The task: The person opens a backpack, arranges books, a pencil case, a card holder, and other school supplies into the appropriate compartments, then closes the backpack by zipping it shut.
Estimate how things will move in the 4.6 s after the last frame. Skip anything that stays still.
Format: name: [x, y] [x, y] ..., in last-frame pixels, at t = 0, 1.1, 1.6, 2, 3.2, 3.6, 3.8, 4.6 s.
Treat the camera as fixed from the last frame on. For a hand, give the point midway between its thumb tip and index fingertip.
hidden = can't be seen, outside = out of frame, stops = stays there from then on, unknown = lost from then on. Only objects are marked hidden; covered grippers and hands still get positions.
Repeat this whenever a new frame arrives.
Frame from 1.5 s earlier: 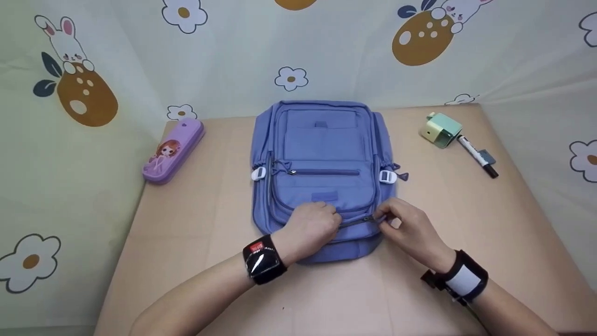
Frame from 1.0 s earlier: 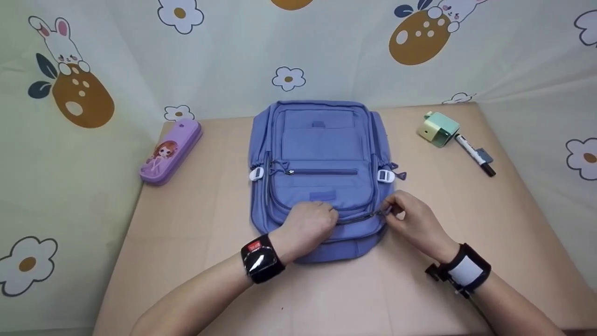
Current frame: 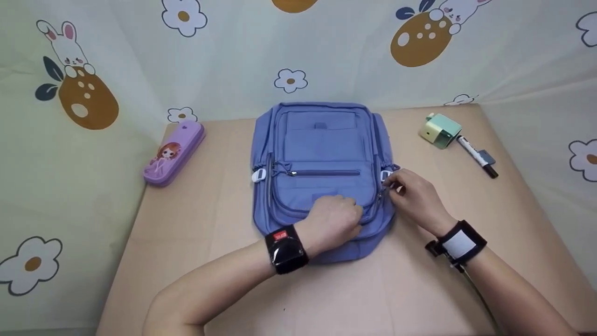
left hand: [352, 224] [360, 223] [358, 225] [358, 225] [317, 222] [306, 204] [289, 180] [288, 149]
right hand: [386, 191] [386, 182] [384, 161] [382, 147] [359, 219] [362, 191] [368, 170] [371, 120]

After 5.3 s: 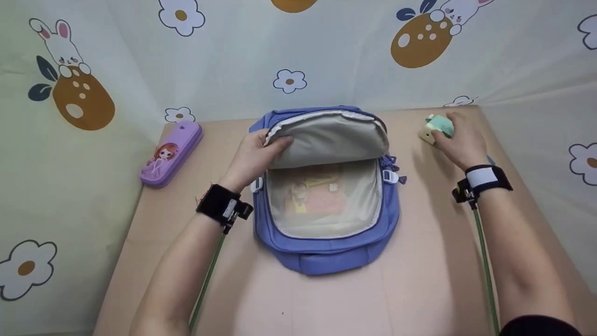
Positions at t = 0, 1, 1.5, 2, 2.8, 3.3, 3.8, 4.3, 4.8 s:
mint green pencil sharpener: [437, 129] [434, 125] [433, 106] [318, 188] [307, 197] stops
left hand: [280, 148] [282, 149] [279, 143] [282, 139] [281, 142] [281, 143] [282, 145] [274, 144] [181, 152]
right hand: [435, 123] [439, 128] [437, 120] [324, 193] [308, 201] [361, 148] [357, 135] [361, 137] [361, 140]

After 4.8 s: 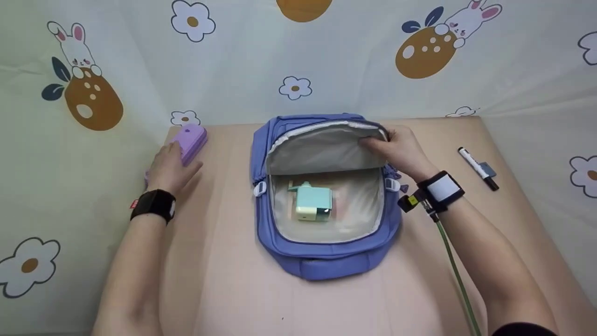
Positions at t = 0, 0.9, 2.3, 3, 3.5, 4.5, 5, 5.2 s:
purple cartoon pencil case: [179, 152] [181, 155] [334, 186] [328, 167] [326, 167] stops
left hand: [186, 155] [167, 170] [302, 189] [302, 167] [304, 164] [299, 171] [260, 139] [270, 135]
right hand: [366, 147] [366, 149] [360, 132] [360, 126] [358, 129] [359, 129] [359, 133] [360, 134]

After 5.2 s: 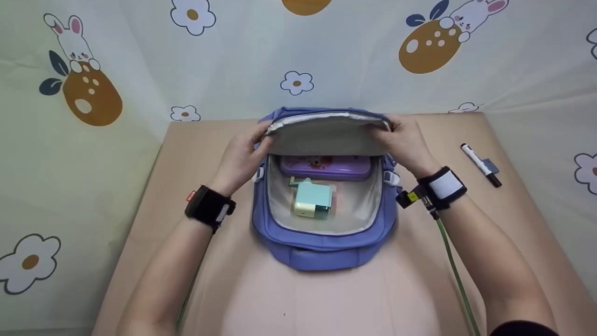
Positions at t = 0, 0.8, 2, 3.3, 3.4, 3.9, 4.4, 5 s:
left hand: [272, 131] [276, 162] [275, 213] [311, 218] [326, 221] [342, 216] stops
right hand: [363, 130] [370, 157] [368, 218] [357, 224] [358, 224] [374, 194] [381, 159] [383, 163]

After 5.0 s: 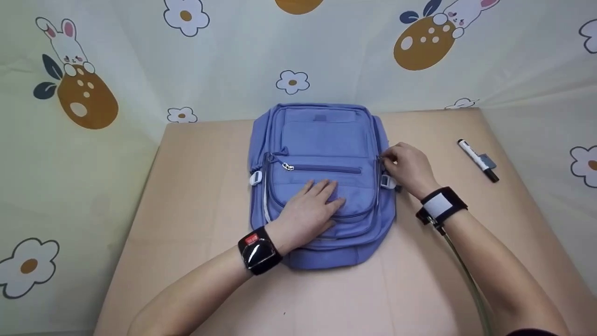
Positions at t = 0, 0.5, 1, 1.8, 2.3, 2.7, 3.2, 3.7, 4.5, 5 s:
right hand: [380, 161] [384, 171] [385, 186] [382, 186] [384, 189] [383, 208] [382, 214] [384, 212] [386, 216] [376, 236]

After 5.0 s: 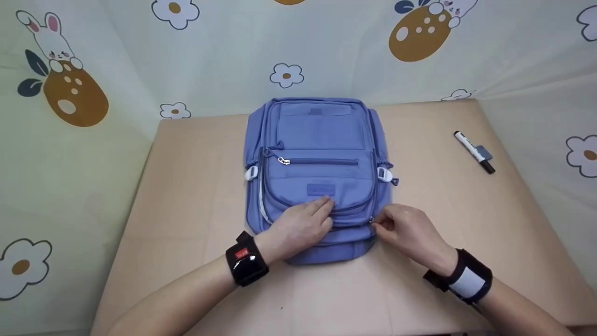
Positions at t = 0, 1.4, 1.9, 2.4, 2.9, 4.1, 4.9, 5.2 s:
left hand: [316, 223] [286, 228] [286, 227] [286, 228] [279, 229] [263, 217] [287, 218] [286, 219]
right hand: [373, 229] [372, 232] [355, 237] [320, 243] [322, 241] [309, 240] [326, 237] [308, 238]

